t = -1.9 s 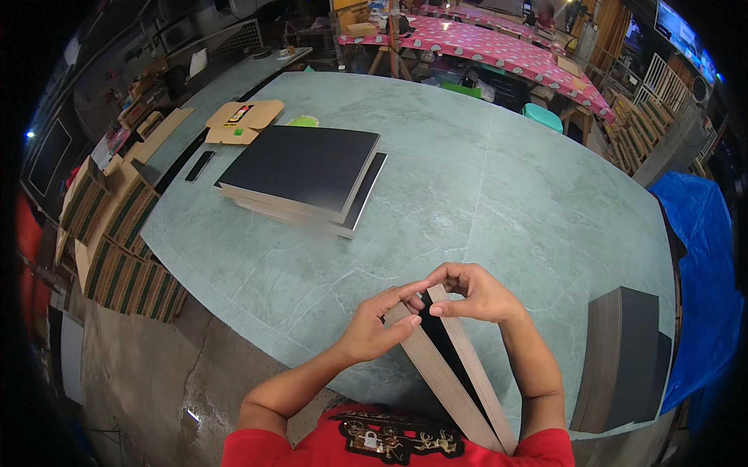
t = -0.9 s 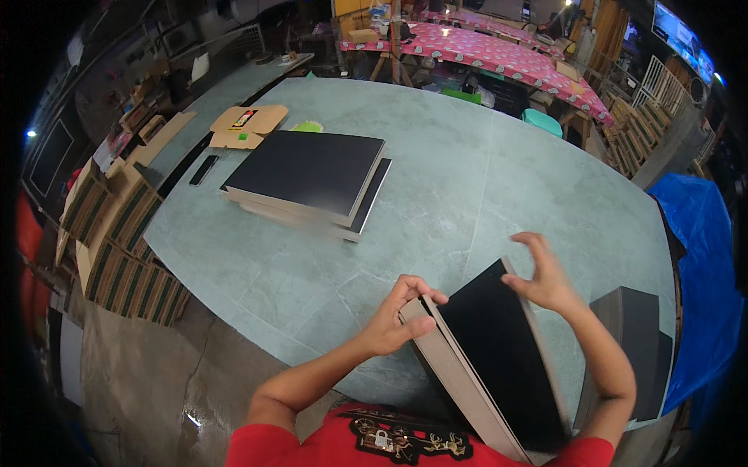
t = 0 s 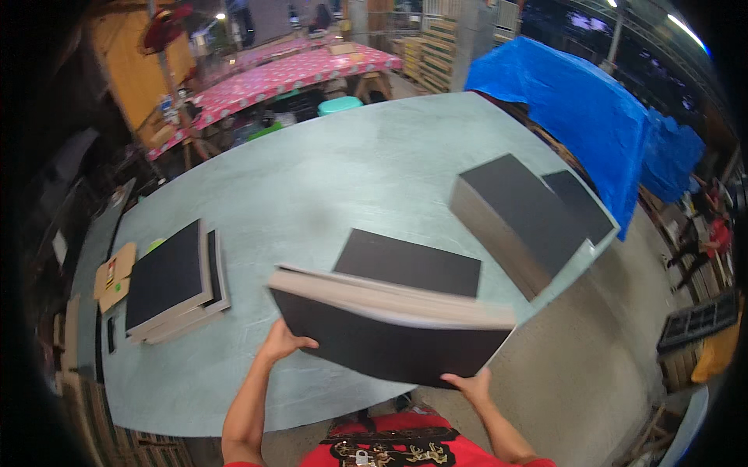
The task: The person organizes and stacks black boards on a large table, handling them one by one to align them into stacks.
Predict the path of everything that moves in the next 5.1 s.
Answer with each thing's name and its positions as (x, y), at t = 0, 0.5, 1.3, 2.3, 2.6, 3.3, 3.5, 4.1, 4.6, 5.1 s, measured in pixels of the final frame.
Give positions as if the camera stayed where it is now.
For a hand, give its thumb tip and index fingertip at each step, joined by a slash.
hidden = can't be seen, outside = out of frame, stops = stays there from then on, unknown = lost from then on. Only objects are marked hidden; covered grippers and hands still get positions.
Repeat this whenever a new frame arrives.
bundle of black boards: (388, 333) (227, 314) (155, 275) stops
bundle of black boards: (409, 264) (409, 264) (409, 264) (401, 298) (420, 289) (534, 215) (532, 211) (538, 246) (484, 302) (457, 299)
left hand: (318, 347)/(305, 313) (180, 332)/(172, 328) (128, 289)/(130, 299) (340, 281)/(327, 289) (333, 275)/(323, 282) (495, 188)/(474, 179) (490, 188)/(468, 179) (482, 251)/(464, 226) (408, 314)/(382, 268) (376, 312)/(353, 290)
right hand: (443, 374)/(461, 356) (317, 316)/(339, 318) (184, 259)/(216, 270) (472, 301)/(473, 306) (482, 292)/(477, 284) (571, 271)/(570, 278) (573, 265)/(569, 269) (585, 277)/(588, 277) (592, 320)/(560, 301) (396, 301)/(357, 281)

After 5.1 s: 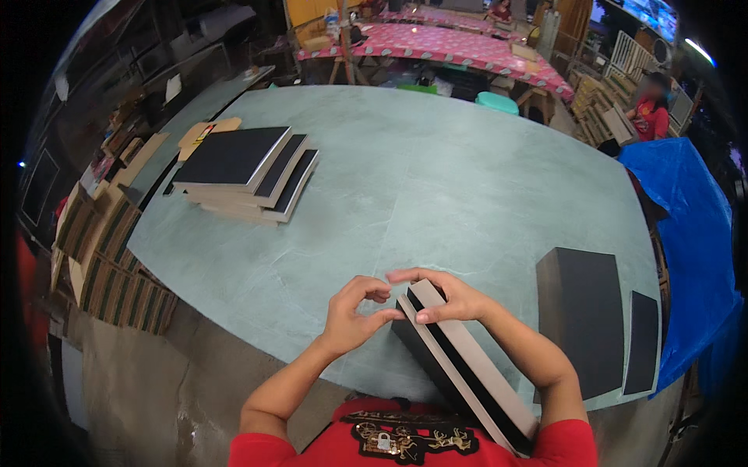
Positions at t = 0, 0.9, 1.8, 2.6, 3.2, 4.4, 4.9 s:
bundle of black boards: (465, 364) (456, 354) stops
left hand: (396, 315)/(390, 283) (391, 318)/(397, 300) (393, 329)/(394, 296) (391, 320)/(397, 290) stops
right hand: (417, 321)/(399, 277) (407, 325)/(397, 294) stops

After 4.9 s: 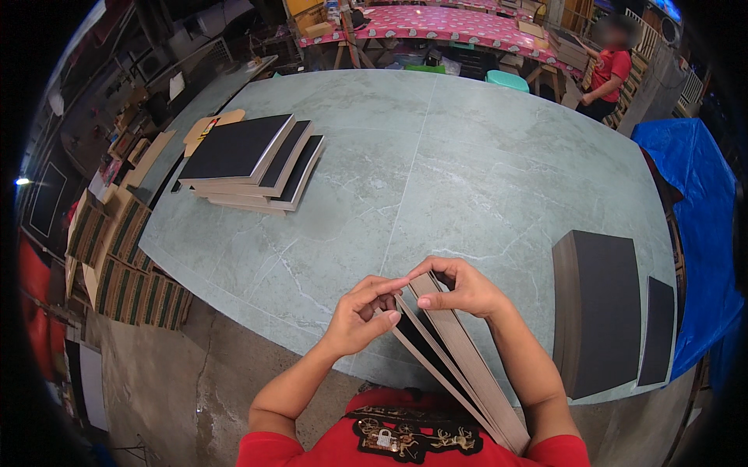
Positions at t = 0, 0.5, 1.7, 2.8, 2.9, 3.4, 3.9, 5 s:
left hand: (395, 318)/(404, 282) (399, 317)/(401, 278) (401, 316)/(407, 280) (410, 312)/(419, 275) (410, 312)/(419, 274) (409, 313)/(416, 277) (406, 310)/(405, 282) (410, 314)/(418, 276)
right hand: (417, 307)/(408, 283) (418, 305)/(414, 282) (421, 300)/(418, 280) (424, 295)/(423, 275) (424, 294)/(423, 275) (427, 293)/(425, 275) (427, 292)/(424, 276) (435, 287)/(431, 270)

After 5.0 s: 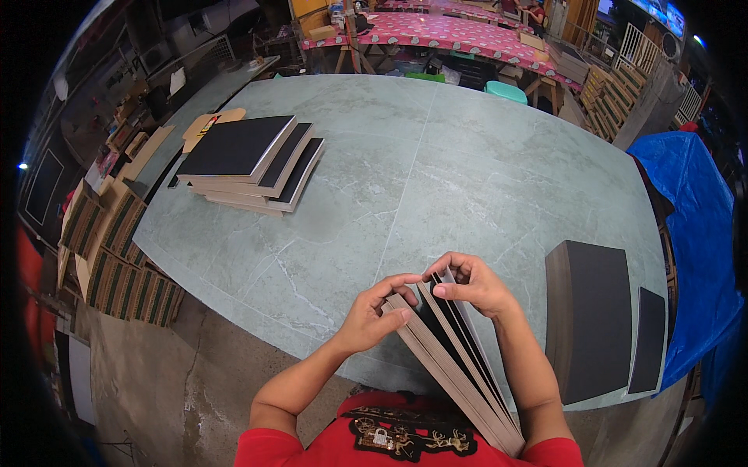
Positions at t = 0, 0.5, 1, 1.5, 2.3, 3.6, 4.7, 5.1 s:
bundle of black boards: (450, 371) (462, 376) (485, 385) (459, 378) (329, 256) (255, 139) stops
bundle of black boards: hidden (510, 335) (527, 339) stops
left hand: (408, 317)/(416, 280) (418, 313)/(415, 270) (438, 289)/(439, 272) (407, 332)/(426, 281) (258, 232)/(264, 222) (273, 242)/(272, 224) (269, 216)/(265, 192) (263, 192)/(256, 165)
right hand: (433, 291)/(429, 274) (510, 255)/(515, 223) outside/(536, 440) (478, 442)/(514, 431) (419, 312)/(438, 307) (366, 235)/(375, 245) (400, 324)/(396, 328) (396, 330)/(395, 332)

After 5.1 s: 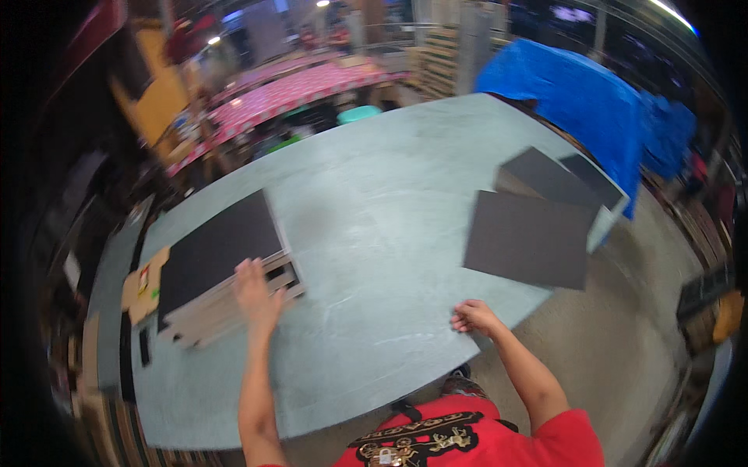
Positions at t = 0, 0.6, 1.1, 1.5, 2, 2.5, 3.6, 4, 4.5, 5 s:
bundle of black boards: (528, 239) (535, 244) (585, 163) (571, 199) stops
left hand: (278, 286)/(259, 262) (468, 248)/(450, 237) (527, 124)/(515, 116) (532, 175)/(517, 166) (476, 199)/(463, 195) (572, 175)/(566, 162) (637, 336)/(633, 333) (644, 343)/(640, 341) (618, 380)/(611, 379) (616, 386)/(609, 388)
right hand: (461, 307)/(458, 312) (584, 261)/(587, 263) (621, 205)/(616, 200) (596, 232)/(607, 235) (614, 217)/(604, 212) (715, 271)/(698, 228) (676, 366)/(668, 369) (678, 373)/(671, 376) (669, 370)/(662, 373) (663, 361)/(657, 366)

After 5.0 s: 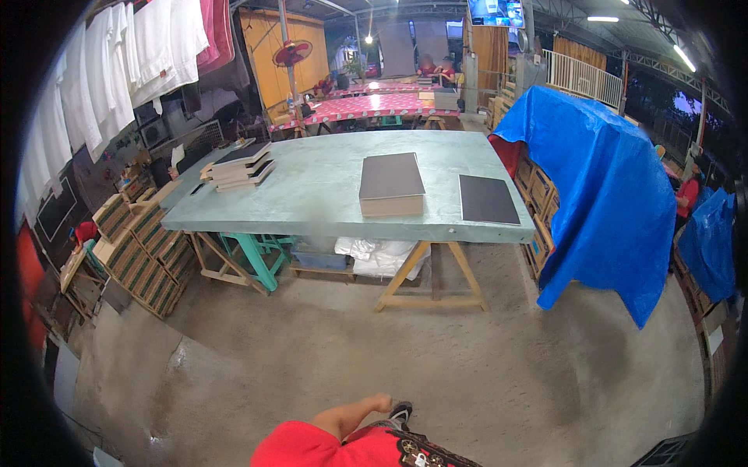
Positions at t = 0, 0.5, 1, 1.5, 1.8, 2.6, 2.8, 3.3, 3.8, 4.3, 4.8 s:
bundle of black boards: (390, 176) (390, 176) (390, 176) (390, 176) (390, 176) (386, 176) (393, 181) (389, 179) (380, 188) (323, 180) (311, 163)
left hand: (389, 412)/(385, 408) (361, 413)/(356, 409) (318, 379)/(316, 378) (290, 349)/(285, 354) (285, 301)/(280, 306) (378, 164)/(375, 160) (392, 170)/(388, 170) (382, 171)/(375, 172) (360, 180)/(364, 192) (306, 187)/(317, 180) (303, 170)/(314, 167)
right hand: outside (491, 466)/outside (481, 418)/(476, 425) (418, 276)/(422, 281) (423, 221)/(421, 227) (390, 207)/(402, 216) (392, 209)/(402, 217) (406, 207)/(407, 217) (422, 200)/(429, 221) (344, 202)/(379, 216) (339, 164)/(349, 181)

